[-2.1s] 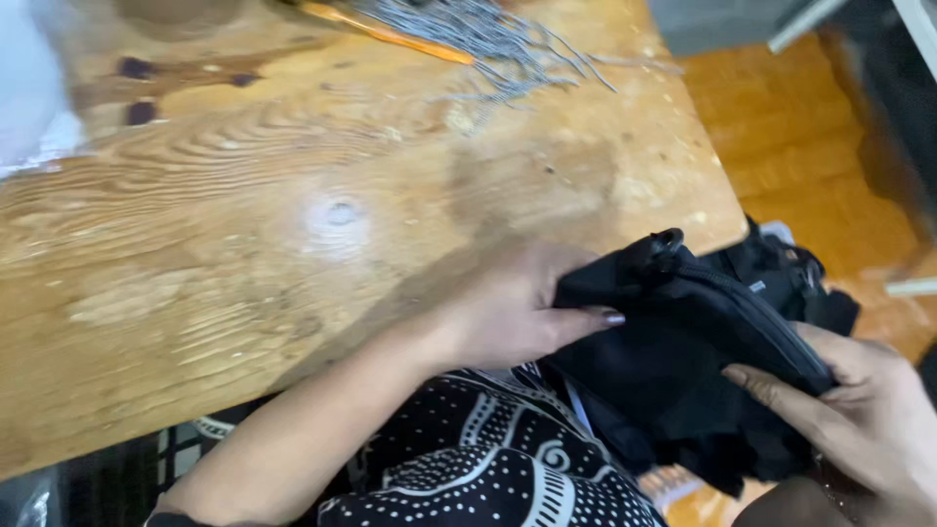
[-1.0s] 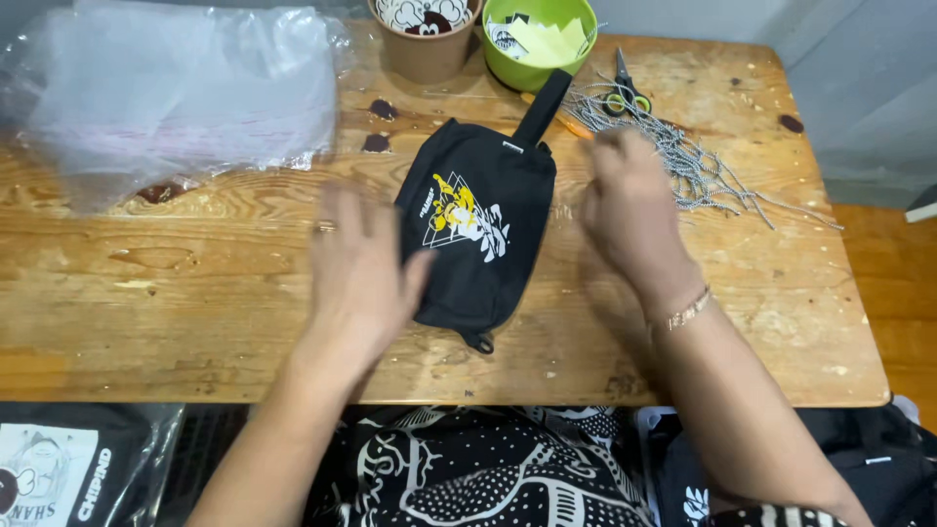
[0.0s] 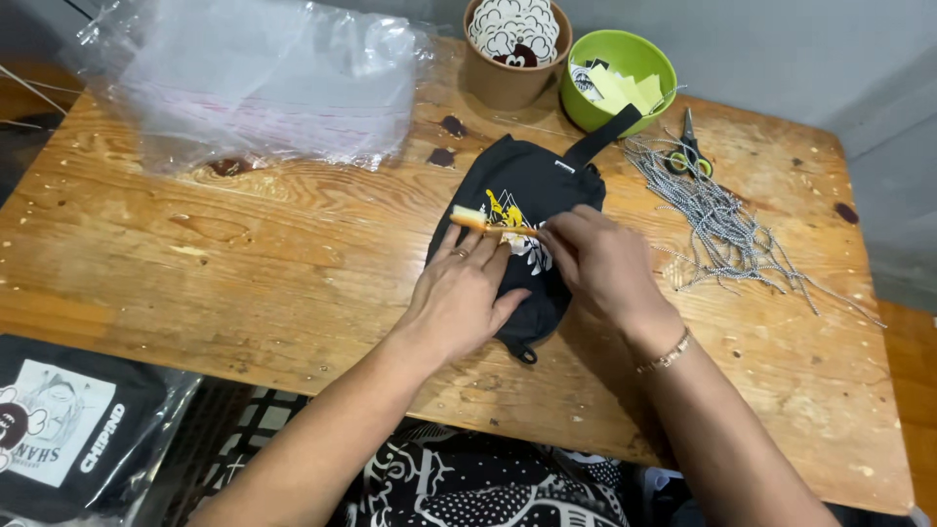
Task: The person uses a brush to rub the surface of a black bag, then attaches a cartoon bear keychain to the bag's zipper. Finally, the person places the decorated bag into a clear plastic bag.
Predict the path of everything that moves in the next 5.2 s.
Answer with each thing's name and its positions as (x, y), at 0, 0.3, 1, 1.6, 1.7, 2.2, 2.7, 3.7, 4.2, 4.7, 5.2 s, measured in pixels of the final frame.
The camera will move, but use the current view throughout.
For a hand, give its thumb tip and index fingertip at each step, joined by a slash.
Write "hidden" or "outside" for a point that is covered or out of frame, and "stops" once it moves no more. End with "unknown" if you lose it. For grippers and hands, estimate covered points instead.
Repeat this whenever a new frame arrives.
black zippered pouch with printed graphic and strap: (515, 242) (515, 241) (514, 238) (502, 247) (502, 252) (502, 249) (504, 249) (497, 251) (496, 248) (497, 252) (501, 266)
orange toothbrush: (520, 230) (528, 222) (504, 230) (517, 210) (517, 198) (508, 201) (561, 179) (578, 269) (582, 212) (546, 203) (555, 214)
left hand: (529, 295)/(508, 243) (522, 297)/(507, 251) (521, 296)/(503, 254) (542, 274)/(501, 257) (535, 260)/(486, 203) (534, 259)/(480, 202) (535, 259)/(480, 200) (518, 315)/(483, 201) (522, 310)/(481, 197) (539, 299)/(467, 208) (517, 266)/(499, 205)
right hand: (548, 233)/(543, 231) (557, 222)/(560, 240) (525, 236)/(534, 236) (543, 223)/(547, 220) (540, 214)/(544, 212) (528, 215)/(529, 213) (594, 196)/(602, 192) (600, 276)/(596, 268) (602, 225)/(601, 217) (566, 216)/(568, 207) (588, 228)/(592, 224)

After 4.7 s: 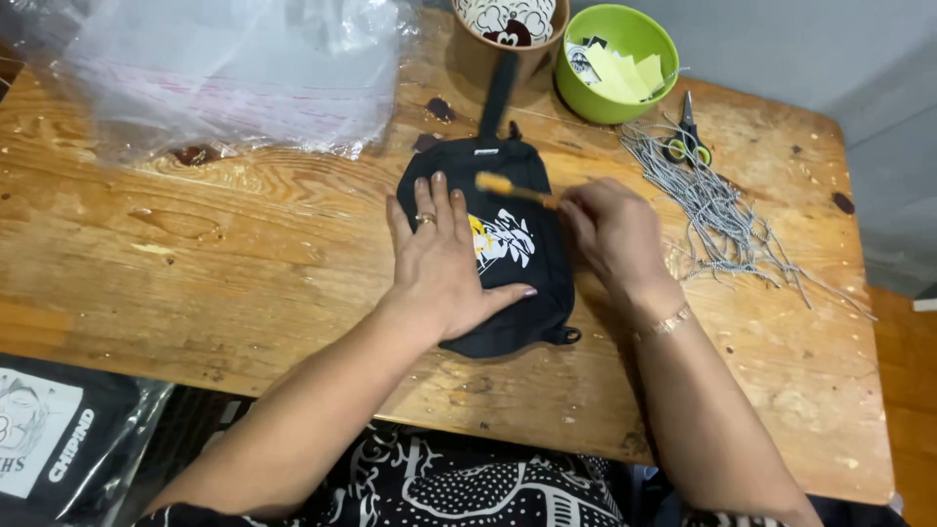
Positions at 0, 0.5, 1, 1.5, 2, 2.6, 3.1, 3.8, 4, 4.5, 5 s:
black zippered pouch with printed graphic and strap: (486, 246) (491, 262) (488, 259) (489, 256) (489, 257) (492, 255) (494, 256) (506, 252) stops
orange toothbrush: (539, 196) (551, 212) (606, 259) (620, 262) (603, 255) (609, 258) (633, 265) (518, 247) (600, 218) (570, 208) (525, 239)
left hand: (530, 296)/(455, 199) (507, 260)/(489, 196) (520, 262)/(477, 187) (524, 256)/(482, 162) (521, 265)/(467, 148) (529, 257)/(469, 154) (535, 255)/(465, 173) (507, 256)/(462, 215) (512, 255)/(453, 211) (523, 278)/(456, 218) (529, 280)/(458, 223)
right hand: (559, 206)/(561, 197) (581, 221)/(586, 215) (642, 258)/(646, 262) (651, 264)/(661, 278) (637, 259)/(643, 261) (644, 264)/(671, 278) (677, 271)/(670, 287) (554, 262)/(540, 250) (622, 236)/(621, 230) (602, 247)/(578, 227) (559, 247)/(548, 246)

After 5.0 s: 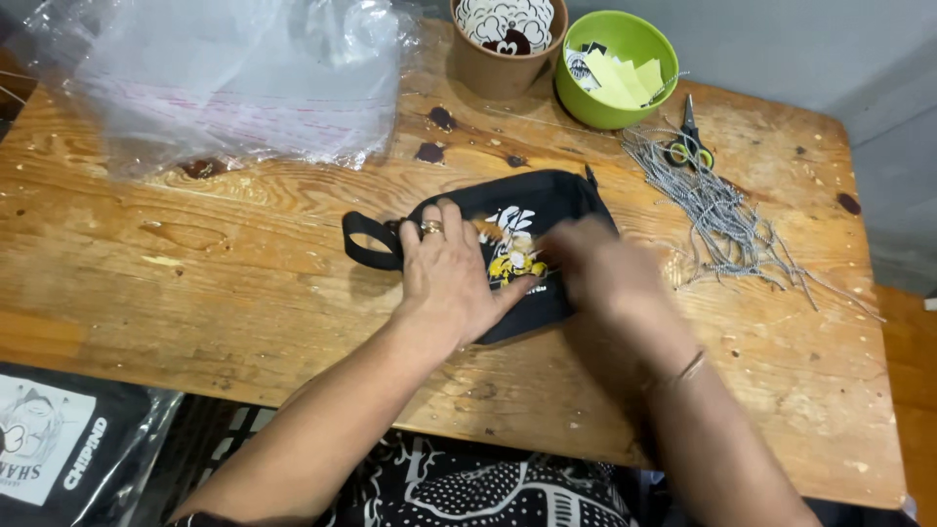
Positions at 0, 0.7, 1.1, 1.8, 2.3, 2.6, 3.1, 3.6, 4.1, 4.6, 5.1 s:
black zippered pouch with printed graphic and strap: (505, 255) (496, 245) (488, 242) (488, 241) (493, 245) (494, 243) (496, 245) (496, 242) (495, 246) (503, 250) (511, 255)
orange toothbrush: (527, 246) (638, 267) (635, 254) (588, 182) (577, 235) (588, 273) (586, 292) (610, 230) (574, 207) (537, 208) (618, 180)
left hand: (531, 287)/(460, 231) (558, 283)/(523, 200) (555, 276)/(513, 192) (553, 278)/(511, 196) (486, 172)/(466, 152) (465, 172)/(472, 152) (470, 170)/(476, 155) (476, 173)/(483, 157) (498, 179)/(477, 151) (518, 193)/(480, 151) (530, 210)/(515, 182)
right hand: (561, 253)/(550, 253) (675, 271)/(691, 289) (656, 250)/(650, 256) (604, 195)/(604, 182) (601, 250)/(595, 235) (617, 274)/(622, 275) (624, 292)/(618, 288) (637, 242)/(635, 236) (594, 222)/(606, 221) (579, 229)/(571, 224) (604, 212)/(636, 189)

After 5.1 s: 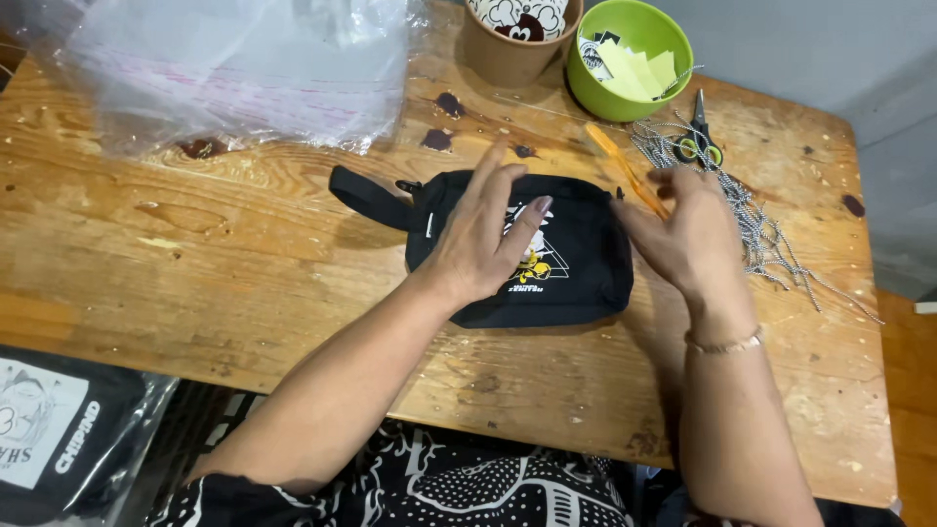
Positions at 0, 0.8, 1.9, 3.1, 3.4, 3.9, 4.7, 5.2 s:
black zippered pouch with printed graphic and strap: (520, 247) (546, 158) (527, 204) (525, 211) (524, 211) (524, 212) (517, 221) (506, 220)
orange toothbrush: (630, 173) (759, 123) (514, 227) (586, 180) (585, 175) (579, 174) (613, 179) (597, 183)
left hand: (542, 202)/(526, 172) (463, 191)/(463, 169) (487, 232)/(465, 156) (507, 252)/(463, 157) (505, 253)/(453, 154) (509, 255)/(441, 146) (510, 259)/(457, 182) (482, 246)/(444, 179)
right hand: (615, 205)/(647, 183) (665, 198)/(692, 168) (544, 247)/(533, 239) (609, 217)/(591, 197) (610, 214)/(589, 187) (596, 212)/(581, 188) (627, 211)/(617, 194) (617, 219)/(603, 198)

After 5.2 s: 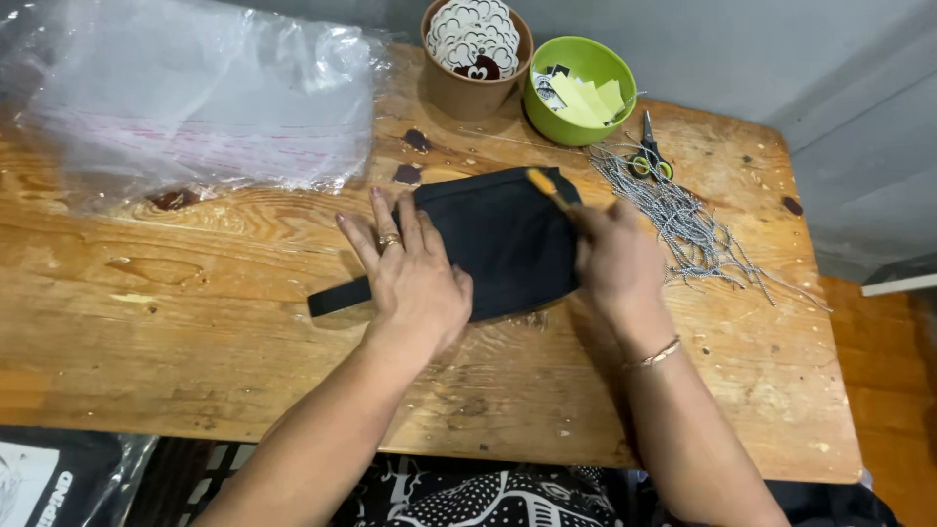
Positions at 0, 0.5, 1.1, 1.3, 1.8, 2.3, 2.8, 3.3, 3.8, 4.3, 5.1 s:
black zippered pouch with printed graphic and strap: (480, 246) (454, 258) (452, 257) (454, 256) (454, 257) (452, 258) (449, 258) (450, 257) (460, 264) (479, 258) (491, 258)
orange toothbrush: (562, 203) (576, 220) (560, 216) (561, 209) (589, 221) (568, 210) (591, 220) (571, 214) (566, 203) (562, 204) (580, 214)
left hand: (460, 273)/(418, 212) (489, 265)/(455, 213) (538, 274)/(490, 197) (538, 274)/(486, 196) (538, 275)/(488, 196) (538, 275)/(488, 196) (537, 274)/(486, 196) (536, 277)/(485, 190) (543, 287)/(475, 187) (529, 288)/(442, 215) (528, 296)/(461, 223)
right hand: (584, 236)/(569, 217) (586, 240)/(579, 218) (568, 225)/(562, 208) (577, 220)/(571, 203) (599, 231)/(592, 217) (578, 221)/(574, 203) (612, 228)/(609, 216) (575, 231)/(573, 215) (592, 220)/(583, 204) (593, 221)/(579, 202) (603, 220)/(591, 210)

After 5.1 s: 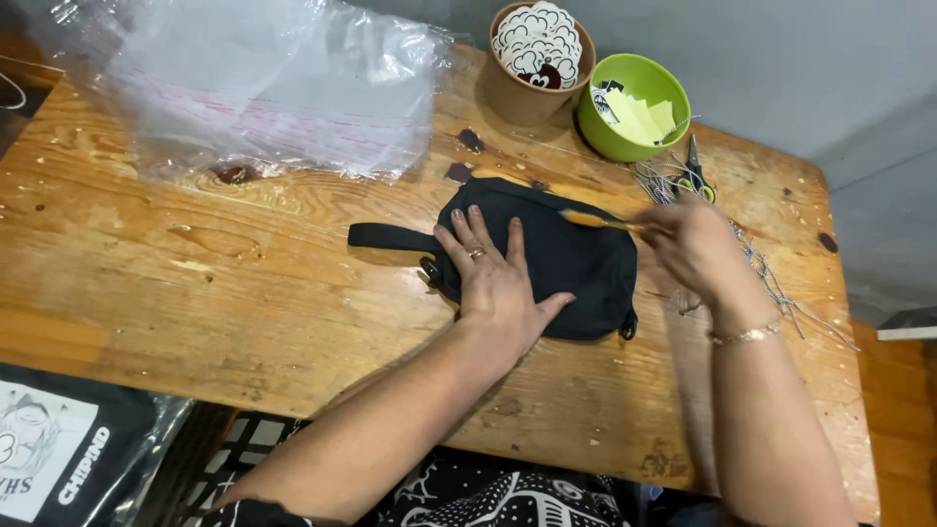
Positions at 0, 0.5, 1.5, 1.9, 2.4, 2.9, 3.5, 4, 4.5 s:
black zippered pouch with printed graphic and strap: (536, 259) (536, 260) (537, 256) (541, 242) (544, 242) (543, 240) (537, 241) (544, 242) (545, 241)
orange toothbrush: (622, 225) (577, 216) (639, 262) (545, 244) (560, 253) (593, 212) (609, 188) (538, 239) (635, 245)
left hand: (569, 300)/(509, 221) (573, 303)/(521, 226) (575, 286)/(507, 208) (539, 279)/(492, 208) (527, 258)/(497, 205) (539, 237)/(494, 206) (551, 242)/(497, 206) (555, 249)/(492, 189) (564, 268)/(502, 205)
right hand: (645, 233)/(634, 223) (603, 228)/(589, 213) (663, 279)/(652, 261) (573, 289)/(549, 254) (591, 300)/(560, 257) (610, 273)/(587, 214) (634, 238)/(611, 203) (575, 298)/(546, 253) (655, 289)/(646, 265)

